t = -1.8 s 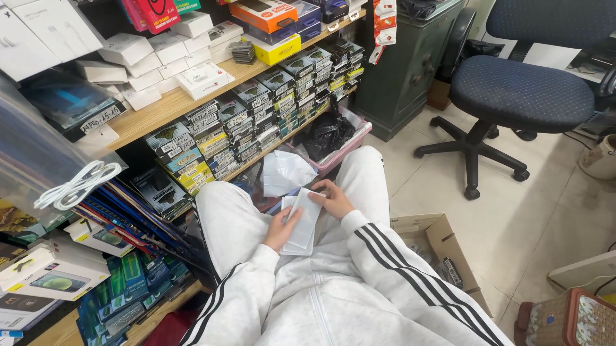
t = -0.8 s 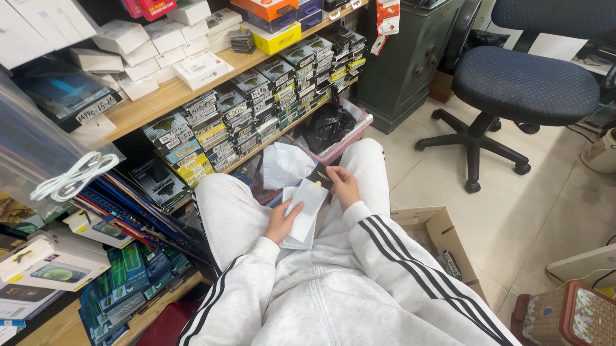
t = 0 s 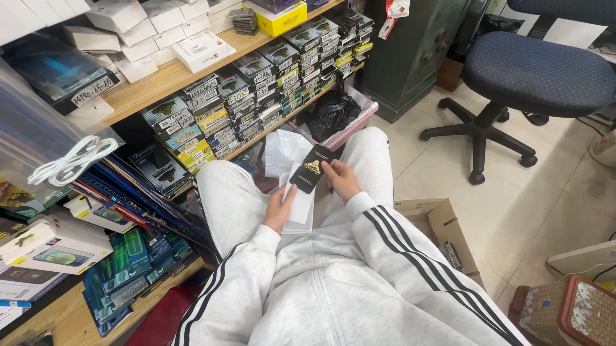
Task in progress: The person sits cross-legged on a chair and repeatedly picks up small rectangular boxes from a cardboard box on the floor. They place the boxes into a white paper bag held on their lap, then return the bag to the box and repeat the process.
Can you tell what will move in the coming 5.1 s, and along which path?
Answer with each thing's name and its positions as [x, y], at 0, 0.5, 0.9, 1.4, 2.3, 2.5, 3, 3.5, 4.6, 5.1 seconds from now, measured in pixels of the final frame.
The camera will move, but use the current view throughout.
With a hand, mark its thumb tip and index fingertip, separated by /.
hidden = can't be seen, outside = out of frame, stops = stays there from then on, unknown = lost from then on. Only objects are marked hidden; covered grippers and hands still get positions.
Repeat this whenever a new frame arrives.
black screen protector with gold logo: [313, 168] [307, 169] [311, 171] [313, 167] [306, 168] [298, 164] [303, 167] [309, 167] stops
right hand: [322, 161]/[324, 173] [309, 170]/[305, 154] [318, 161]/[318, 146] [298, 186]/[289, 178] [313, 166]/[321, 144] [298, 188]/[289, 182] [309, 169]/[308, 152] [296, 194]/[287, 181] [311, 171]/[314, 151] [314, 166]/[322, 145]

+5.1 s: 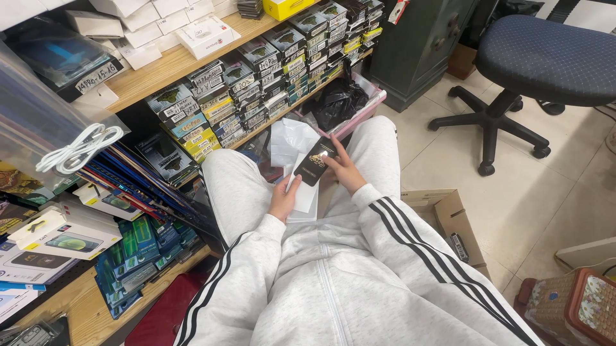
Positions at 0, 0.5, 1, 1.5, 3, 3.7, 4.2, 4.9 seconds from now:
left hand: [302, 173]/[306, 177] [297, 173]/[298, 170] [295, 172]/[295, 168] [298, 172]/[298, 169] [302, 176]/[305, 174] [305, 175]/[306, 174] [299, 173]/[302, 172] [299, 175]/[301, 172]
right hand: [321, 156]/[329, 134] [307, 176]/[300, 162] [304, 174]/[295, 164] [306, 177]/[300, 181] [305, 179]/[297, 169] [306, 178]/[298, 167] [308, 173]/[303, 159] [310, 170]/[307, 153]

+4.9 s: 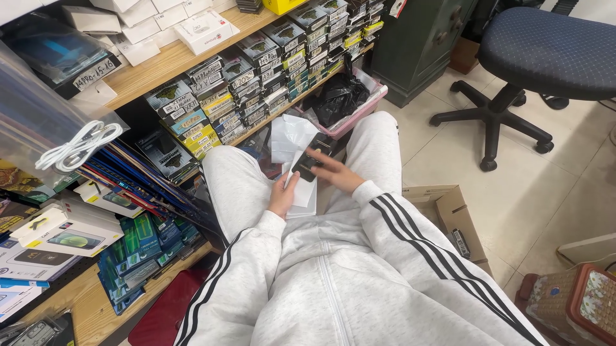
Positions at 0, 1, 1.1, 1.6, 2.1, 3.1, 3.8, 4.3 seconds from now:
right hand: [311, 167]/[307, 149] [305, 183]/[296, 180] [305, 182]/[296, 179] [319, 154]/[326, 132] [319, 157]/[318, 139] [312, 170]/[307, 153] [307, 175]/[301, 159] [320, 154]/[329, 130]

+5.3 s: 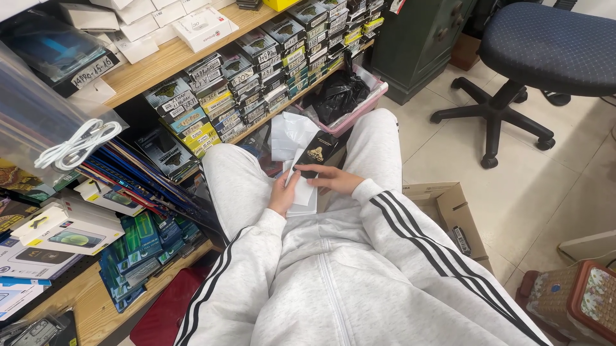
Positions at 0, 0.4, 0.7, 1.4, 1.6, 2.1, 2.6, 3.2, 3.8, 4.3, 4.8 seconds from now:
right hand: [304, 181]/[296, 165] [319, 154]/[326, 130] [305, 181]/[297, 167] [308, 169]/[301, 157] [306, 177]/[298, 168] [312, 164]/[311, 143] [311, 164]/[308, 146] [310, 175]/[301, 169] [310, 182]/[299, 174] [325, 154]/[333, 132] [316, 167]/[310, 151]

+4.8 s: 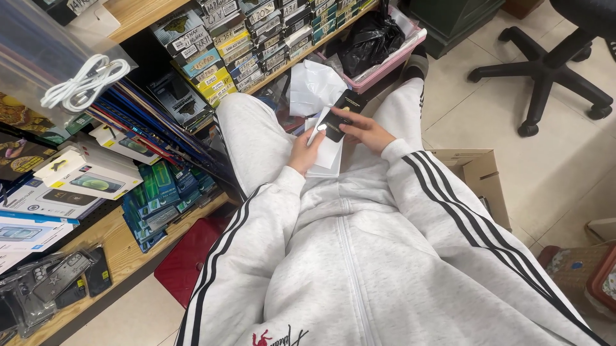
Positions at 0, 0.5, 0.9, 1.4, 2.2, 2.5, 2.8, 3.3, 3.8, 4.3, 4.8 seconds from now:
black screen protector with gold logo: [342, 115] [342, 111] [352, 106] [359, 102] [348, 106] [347, 111] [346, 111] hidden hidden hidden hidden
white translucent paper sleeve: [325, 147] [327, 144] [333, 143] [331, 148] [332, 149] [331, 150] [331, 150] [329, 148] [385, 111] [489, 185] [463, 216]
stack of white paper sleeves: [322, 169] [324, 169] [325, 171] [316, 158] [316, 157] [317, 158] [317, 158] [317, 160] [317, 147] stops
left hand: [329, 129]/[325, 126] [329, 127]/[328, 124] [339, 130]/[335, 127] [331, 128]/[326, 129] [331, 129]/[334, 136] [333, 130]/[333, 134] [332, 129]/[331, 133] [332, 128]/[330, 132] [317, 128]/[332, 133] [321, 130]/[335, 137] [322, 130]/[338, 137]
right hand: [339, 126]/[333, 107] [354, 106]/[363, 96] [352, 108]/[350, 108] [361, 105]/[361, 106] [348, 110]/[348, 111] [353, 114]/[358, 93] [347, 119]/[357, 88] [335, 128]/[333, 121] [407, 97]/[416, 86] [506, 185]/[513, 185] [475, 224]/[480, 221]

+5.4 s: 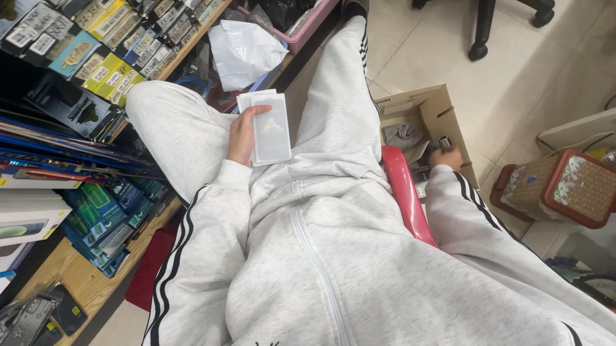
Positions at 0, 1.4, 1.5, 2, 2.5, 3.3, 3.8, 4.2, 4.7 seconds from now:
stack of white paper sleeves: [259, 125] [272, 143] [269, 143] [270, 144] [273, 140] [273, 140] [271, 145] stops
white translucent paper sleeve: [271, 128] [276, 113] [275, 107] [272, 109] [283, 108] [281, 108] [273, 111] [270, 119] [265, 121]
black screen protector with gold logo: hidden hidden hidden hidden hidden [298, 66] [292, 74] [284, 84] [267, 84]
left hand: [255, 106]/[274, 106] [271, 101]/[268, 101] [264, 100]/[263, 100] [263, 101]/[265, 100] [277, 107]/[274, 102] [270, 106]/[270, 104] [264, 100]/[268, 99] [270, 101]/[272, 100] [258, 100]/[262, 100]
right hand: [441, 152]/[444, 149] [289, 68]/[287, 75] [292, 64]/[287, 68] [281, 76]/[278, 86] [296, 67]/[294, 67] [296, 57]/[301, 62] [294, 55]/[297, 66] [278, 74]/[284, 71] [258, 111]/[247, 94]

